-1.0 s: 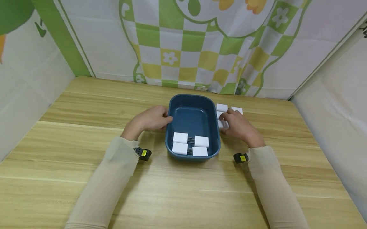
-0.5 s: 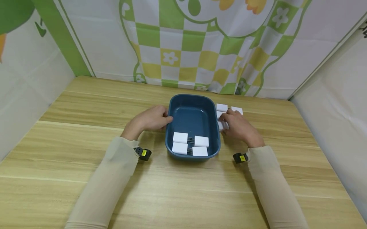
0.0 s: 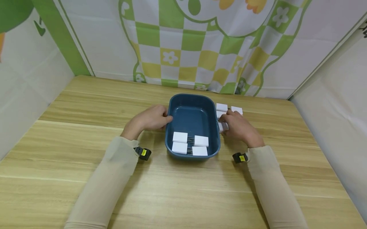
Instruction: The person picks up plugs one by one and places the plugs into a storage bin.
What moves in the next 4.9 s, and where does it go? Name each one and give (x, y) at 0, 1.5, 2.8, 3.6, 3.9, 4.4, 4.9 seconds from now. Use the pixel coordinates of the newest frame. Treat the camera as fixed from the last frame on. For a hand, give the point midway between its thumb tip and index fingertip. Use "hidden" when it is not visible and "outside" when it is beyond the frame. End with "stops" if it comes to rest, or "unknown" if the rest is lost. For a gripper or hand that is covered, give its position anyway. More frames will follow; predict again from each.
white plug: (223, 127) (223, 127) (225, 124) (227, 119) (227, 118) (223, 118) (215, 119)
right hand: (216, 127) (215, 128) (218, 125) (220, 119) (219, 119) (215, 119) (208, 121)

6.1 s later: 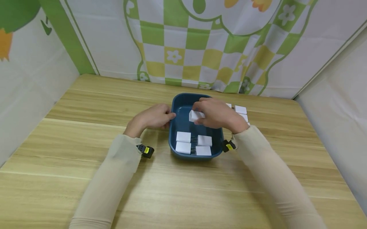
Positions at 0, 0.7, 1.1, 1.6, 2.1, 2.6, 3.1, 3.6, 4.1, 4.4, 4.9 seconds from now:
white plug: (196, 116) (190, 119) (188, 121) (186, 123) (185, 124) (185, 124) (185, 124) (185, 125) stops
right hand: (188, 117) (183, 120) (180, 122) (179, 124) stops

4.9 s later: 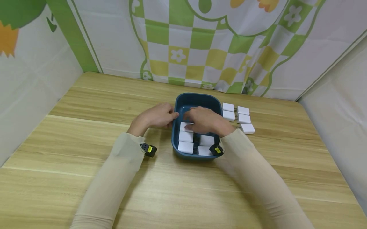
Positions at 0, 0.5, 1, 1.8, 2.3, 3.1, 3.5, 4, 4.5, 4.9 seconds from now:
right hand: (179, 124) (180, 121) (185, 119) (207, 121) (215, 121) (229, 118) (233, 121) (236, 124) (237, 127) (236, 128)

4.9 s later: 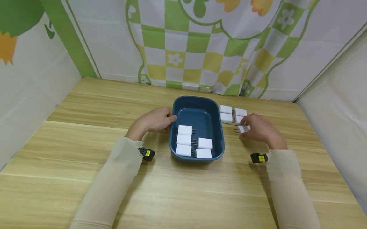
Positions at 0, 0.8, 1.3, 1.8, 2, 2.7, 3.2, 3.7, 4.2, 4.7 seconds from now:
white plug: (244, 128) (243, 129) (243, 130) (243, 129) (244, 130) (245, 127) (245, 123) (240, 121) (234, 121) (228, 120)
right hand: (234, 130) (233, 131) (234, 131) (234, 131) (234, 131) (236, 128) (233, 124) (229, 122) (226, 122) (219, 122)

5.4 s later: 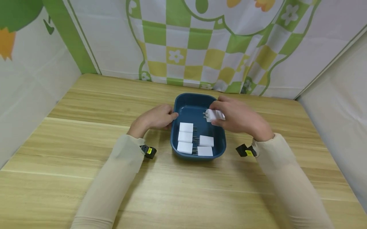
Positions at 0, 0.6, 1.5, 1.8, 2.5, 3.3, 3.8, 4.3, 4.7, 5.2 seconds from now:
white plug: (214, 115) (205, 118) (204, 125) (204, 127) stops
right hand: (205, 117) (197, 119) (197, 126) (198, 128) (199, 129) (199, 129) (200, 129) stops

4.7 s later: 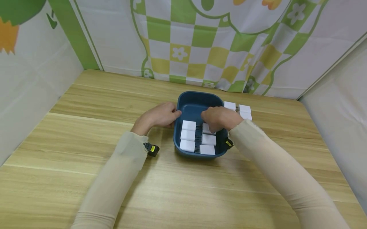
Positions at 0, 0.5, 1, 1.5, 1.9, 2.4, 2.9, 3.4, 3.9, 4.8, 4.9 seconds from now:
right hand: (203, 126) (204, 126) (201, 125) (198, 132) (196, 135) (197, 134) (195, 133) (194, 134) (195, 135) (189, 129) (188, 129)

